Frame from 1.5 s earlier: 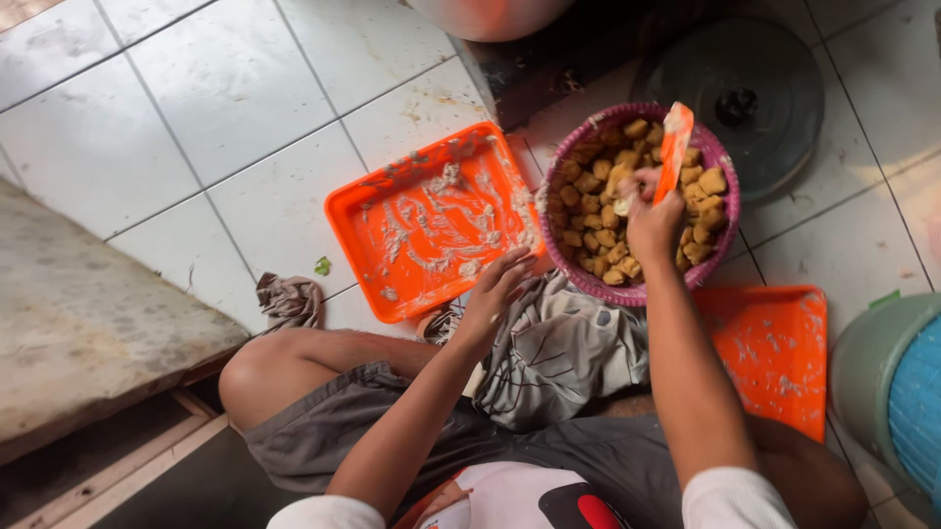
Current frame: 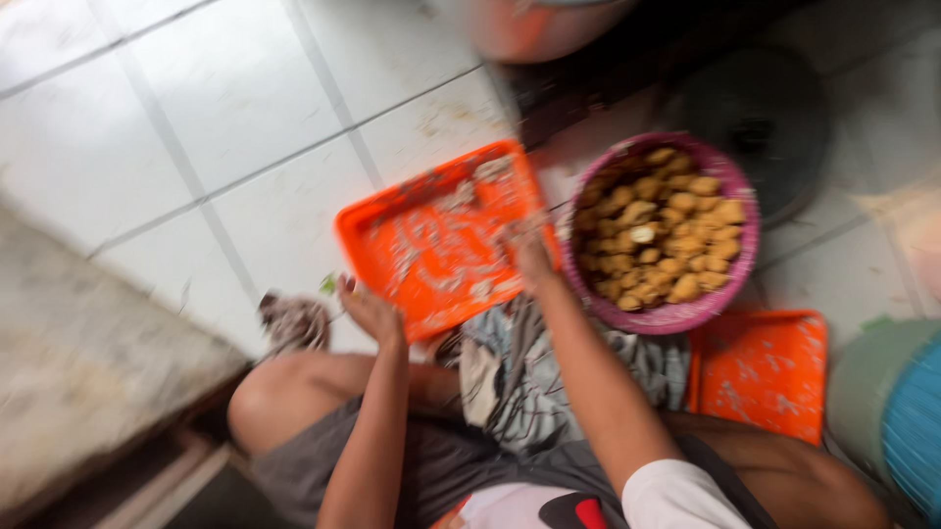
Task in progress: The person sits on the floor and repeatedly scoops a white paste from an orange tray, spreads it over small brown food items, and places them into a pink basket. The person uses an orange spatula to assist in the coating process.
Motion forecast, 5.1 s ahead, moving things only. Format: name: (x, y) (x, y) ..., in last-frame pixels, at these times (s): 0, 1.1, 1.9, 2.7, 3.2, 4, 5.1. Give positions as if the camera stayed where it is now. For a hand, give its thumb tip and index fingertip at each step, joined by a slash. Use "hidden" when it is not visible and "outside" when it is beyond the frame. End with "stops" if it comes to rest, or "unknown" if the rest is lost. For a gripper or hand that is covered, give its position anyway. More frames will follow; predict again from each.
orange plastic spatula: (515, 238) (585, 263) (591, 301) (600, 327) (614, 329) (642, 300) (659, 147)
brown fried tofu piece: hidden (530, 325) (575, 295) (538, 296) (559, 326) (531, 62) hidden
left hand: (362, 282)/(346, 273) (523, 315)/(528, 314) (577, 323)/(574, 274) (544, 304)/(558, 276) (562, 356)/(562, 309) (535, 54)/(525, 78) (485, 303)/(490, 289)
right hand: (506, 225)/(500, 225) (551, 311)/(548, 307) (604, 348)/(582, 326) (627, 365)/(633, 330) (630, 363)/(642, 328) (653, 339)/(657, 316) (640, 183)/(641, 172)

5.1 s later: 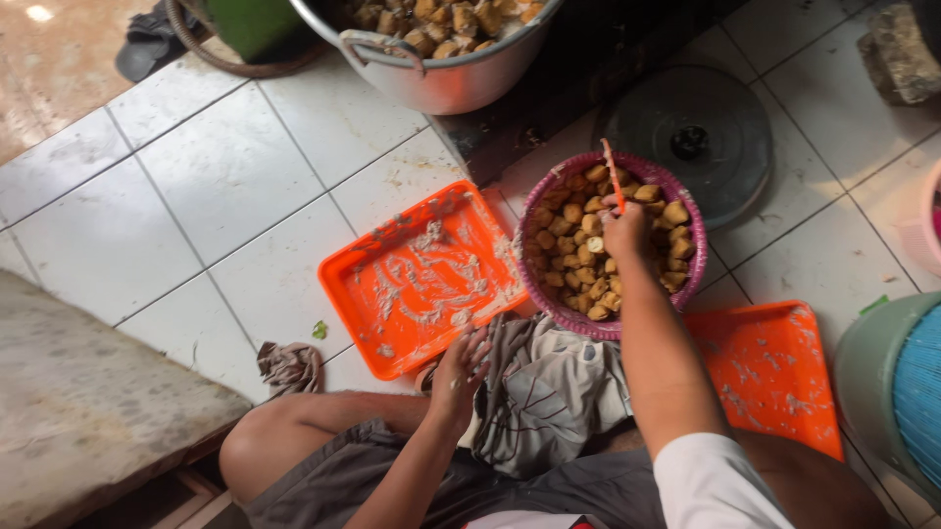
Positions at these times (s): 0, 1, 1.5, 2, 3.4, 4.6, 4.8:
orange plastic spatula: (613, 176) (498, 319) (494, 269) (480, 291) (461, 288) (495, 313) (488, 323)
orange tray with white paste: (425, 278) (423, 276) (424, 274) (423, 272) (401, 285) stops
brown fried tofu piece: (610, 210) (334, 335) (346, 336) (348, 334) (455, 323) (453, 308) (451, 305)
left hand: (463, 338)/(471, 326) (341, 330)/(328, 326) (351, 336)/(341, 328) (353, 334)/(341, 327) (440, 318)/(453, 325) (447, 313)/(448, 303) (444, 317)/(463, 299)
right hand: (603, 211)/(602, 201) (495, 314)/(486, 313) (490, 285)/(491, 284) (506, 303)/(503, 292) (458, 335)/(465, 321) (508, 350)/(504, 357) (511, 359)/(502, 338)

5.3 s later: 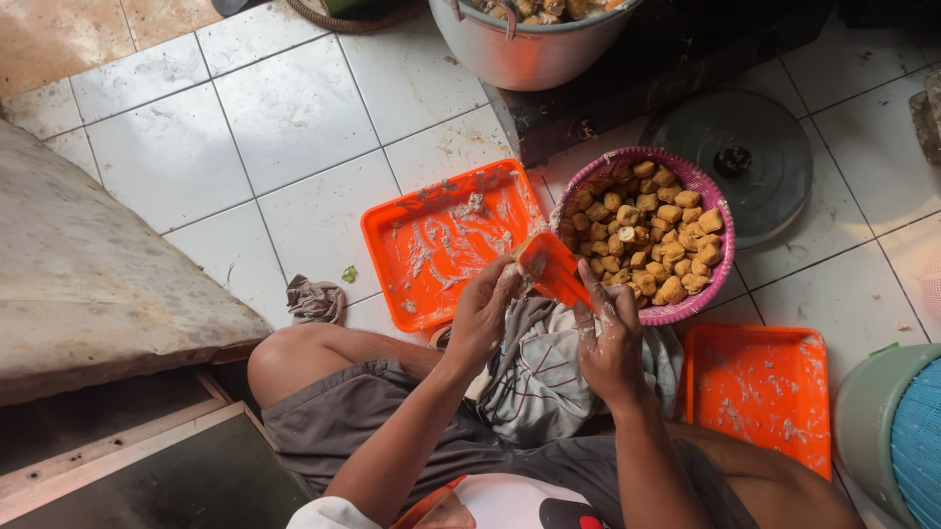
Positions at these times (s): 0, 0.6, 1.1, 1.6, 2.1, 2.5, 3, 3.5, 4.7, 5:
orange plastic spatula: (557, 272) (583, 274) (570, 285) (563, 290) (576, 310) (623, 297) (703, 237) (687, 225) (553, 294) (548, 278)
orange tray with white paste: (457, 244) (457, 244) (457, 244) (457, 244) (457, 244) (457, 244) (457, 244) (457, 244) (473, 261) (475, 258)
brown fried tofu piece: (523, 264) (544, 274) (511, 261) (521, 273) (508, 249) (564, 7) hidden hidden hidden hidden
brown fried tofu piece: hidden hidden hidden hidden hidden hidden hidden (649, 254) (424, 306) (424, 306)
left hand: (514, 271)/(528, 256) (537, 303)/(537, 257) (526, 282)/(513, 252) (528, 292)/(520, 255) (520, 253)/(512, 243) (561, 37)/(543, 44) (491, 293)/(482, 281) (520, 312)/(521, 299) (425, 303)/(416, 294) (427, 304)/(418, 296)
right hand: (581, 305)/(586, 266) (590, 309)/(597, 276) (589, 317)/(594, 283) (573, 329)/(570, 297) (577, 332)/(563, 311) (618, 330)/(605, 311) (657, 268)/(658, 266) (645, 253)/(654, 255) (553, 313)/(554, 309) (539, 297)/(543, 293)

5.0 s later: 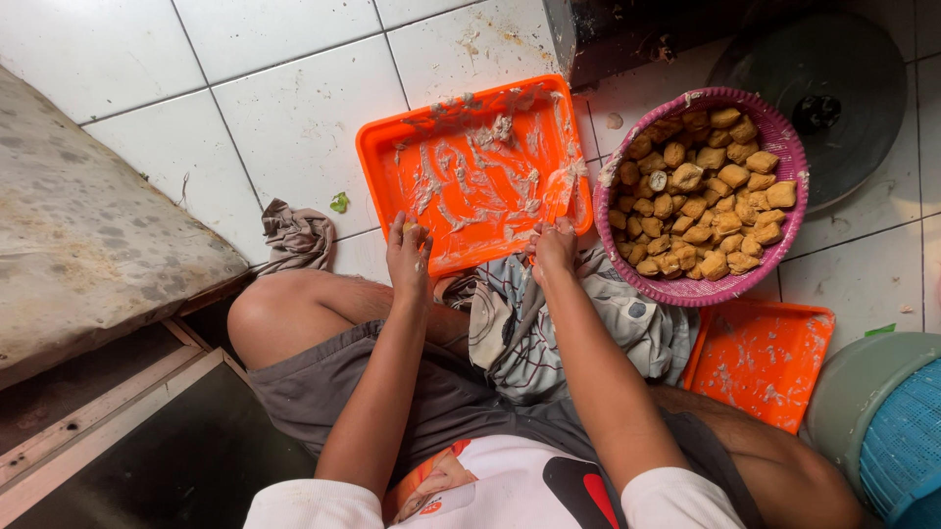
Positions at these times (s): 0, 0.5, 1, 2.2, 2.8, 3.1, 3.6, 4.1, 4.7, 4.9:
orange plastic spatula: (556, 201) (560, 175) (499, 181) (482, 164) (564, 224) (574, 242) (607, 249) (563, 271) (596, 287) (591, 296)
brown fried tofu piece: (410, 229) (412, 236) (376, 219) (370, 202) (528, 284) (528, 303) (544, 315) (508, 262) (553, 285) (542, 283)
left hand: (414, 230)/(403, 215) (412, 239)/(402, 227) (383, 216)/(363, 203) (382, 194)/(368, 186) (518, 277)/(526, 280) (527, 306)/(519, 292) (536, 318)/(542, 302) (511, 259)/(508, 250) (552, 322)/(537, 236) (551, 313)/(536, 237)
right hand: (543, 223)/(547, 219) (557, 199)/(560, 188) (505, 204)/(501, 204) (493, 199)/(493, 201) (531, 286)/(537, 275) (530, 318)/(541, 297) (562, 329)/(564, 309) (566, 320)/(560, 315) (613, 325)/(617, 288) (610, 329)/(614, 294)

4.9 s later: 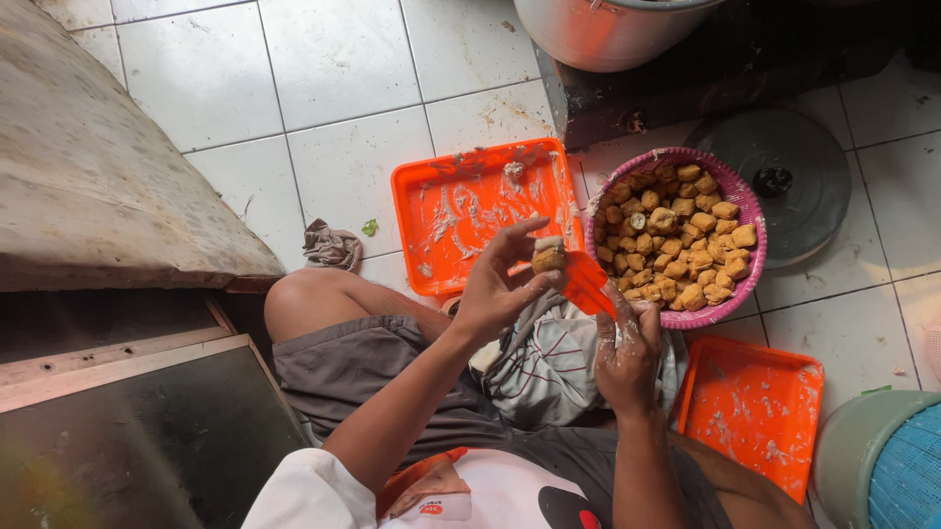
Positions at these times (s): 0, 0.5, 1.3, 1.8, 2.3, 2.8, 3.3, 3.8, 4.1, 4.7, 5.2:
orange plastic spatula: (588, 287) (571, 277) (567, 292) (664, 302) (762, 266) (726, 229) (718, 300) (630, 289) (567, 278) (566, 259) (588, 246)
brown fried tofu piece: (548, 256) (538, 248) (528, 217) outside hidden hidden hidden hidden hidden hidden hidden
brown fried tofu piece: (662, 219) (662, 219) (662, 219) (662, 219) (662, 219) (672, 235) (636, 301) (551, 315) (484, 277) (399, 262) (394, 252)
left hand: (555, 279)/(546, 222) (534, 264)/(544, 219) (531, 237)/(517, 186) outside (530, 275)/(522, 248) (542, 305)/(543, 283) (620, 296)/(628, 291) (555, 312)/(565, 309) (482, 278)/(484, 278) (404, 261)/(394, 261) (398, 261)/(388, 253)
right hand: (603, 314)/(607, 285) (586, 313)/(589, 284) (571, 323)/(537, 305) (659, 335)/(620, 321) (701, 280)/(704, 280) (669, 241)/(679, 243) (634, 321)/(648, 308) (573, 326)/(582, 316) (555, 305)/(548, 295) (569, 282)/(571, 271) (584, 266)/(589, 271)

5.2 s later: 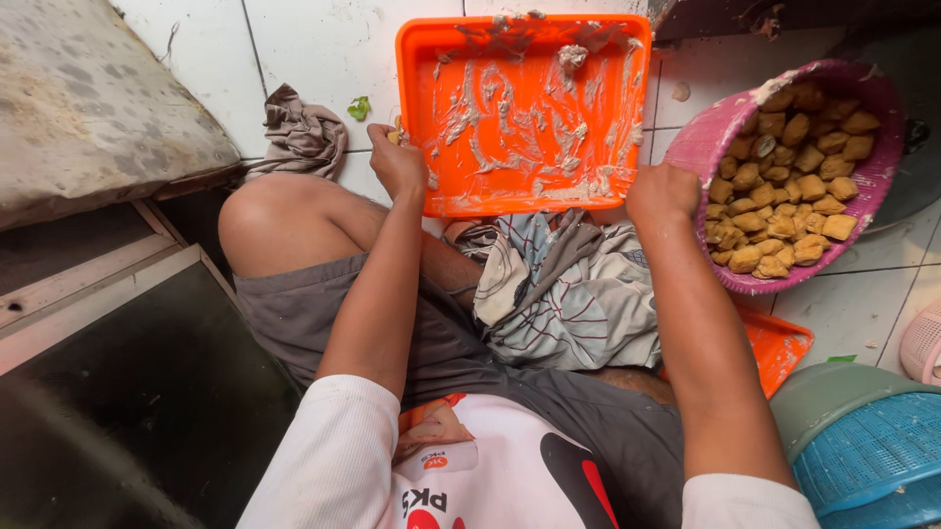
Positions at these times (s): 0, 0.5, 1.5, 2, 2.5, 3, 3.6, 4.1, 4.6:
orange plastic spatula: (655, 155) (685, 139) (593, 154) (660, 215) (714, 256) (718, 286) (691, 312) (621, 301) (675, 283)
orange tray with white paste: (523, 115) (532, 119) (540, 139) stops
pink basket of fried tofu: (787, 176) (792, 166) (826, 173) stops
brown fried tofu piece: (396, 134) (404, 140) (498, 99) (716, 293) (785, 439) (765, 436) outside outside (664, 259)
left hand: (401, 145)/(387, 133) (410, 150)/(397, 141) (491, 102)/(492, 108) (632, 235)/(658, 190) (639, 338)/(686, 246) (650, 306)/(654, 259) (663, 329)/(658, 301) (673, 334)/(665, 289) (624, 218)/(615, 197)
right hand: (644, 183)/(647, 188) (631, 155)/(637, 155) (604, 205)/(592, 207) (662, 274)/(650, 241) (717, 307)/(719, 276) (729, 337)/(735, 301) (708, 376)/(686, 330) (627, 333)/(596, 303) (673, 320)/(647, 296)

